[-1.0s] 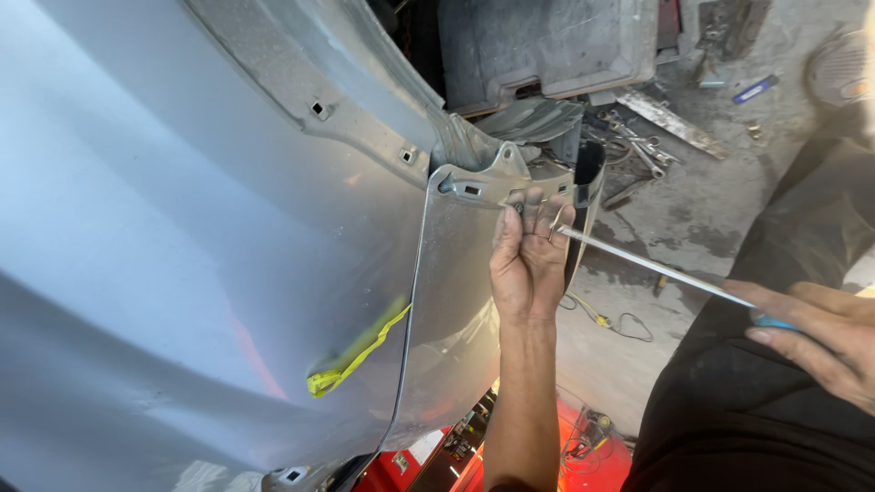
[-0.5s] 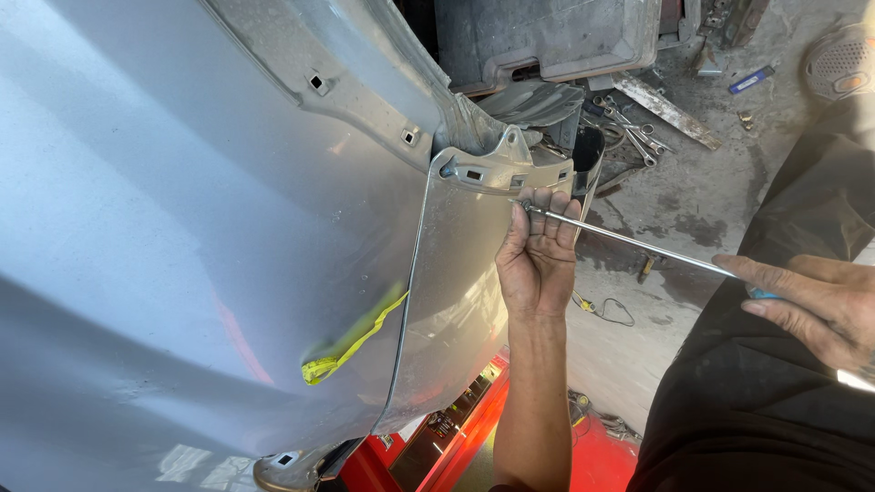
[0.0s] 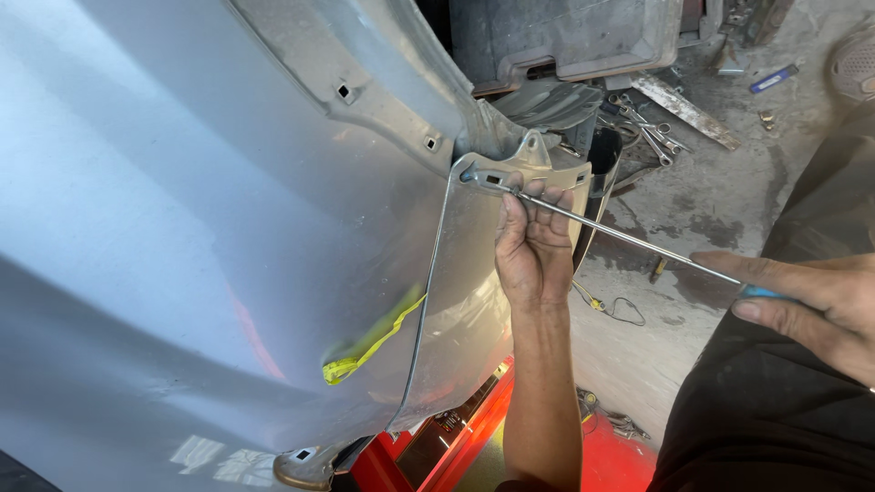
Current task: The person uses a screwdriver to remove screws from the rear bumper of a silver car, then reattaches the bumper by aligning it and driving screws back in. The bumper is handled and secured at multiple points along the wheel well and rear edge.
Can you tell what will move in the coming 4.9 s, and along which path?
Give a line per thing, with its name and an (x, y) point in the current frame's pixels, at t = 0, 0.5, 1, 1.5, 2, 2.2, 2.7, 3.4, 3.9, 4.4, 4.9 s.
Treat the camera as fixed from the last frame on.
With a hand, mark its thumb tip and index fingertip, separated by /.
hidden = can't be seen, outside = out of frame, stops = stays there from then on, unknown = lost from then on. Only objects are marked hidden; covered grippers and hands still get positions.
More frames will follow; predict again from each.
long screwdriver with blue and black handle: (704, 269) (670, 236) (668, 241) (667, 230) (655, 239) (661, 244) (678, 231) (661, 226) (664, 217) (659, 201) (661, 180)
small metal screw: (509, 190) (482, 181) (485, 185) (486, 184) (486, 185) (482, 178) (477, 177) (478, 174) (474, 173) (471, 172) (474, 166)
left hand: (504, 202)/(517, 178) (478, 193)/(493, 173) (480, 196)/(496, 179) (479, 197)/(496, 179) (509, 202)/(528, 181) (517, 193)/(534, 184) (511, 188)/(528, 184) (504, 174)/(519, 171) (528, 170)/(544, 165) (539, 156)/(556, 150) (568, 135)/(584, 131)
right hand: (731, 311)/(695, 258) (716, 287)/(678, 220) (759, 299)/(688, 244) (764, 283)/(684, 231) (739, 297)/(683, 242) (719, 301)/(681, 229) (778, 259)/(748, 228) (783, 271)/(773, 228) (785, 283)/(788, 216) (825, 278)/(827, 215) (843, 216)/(831, 178)

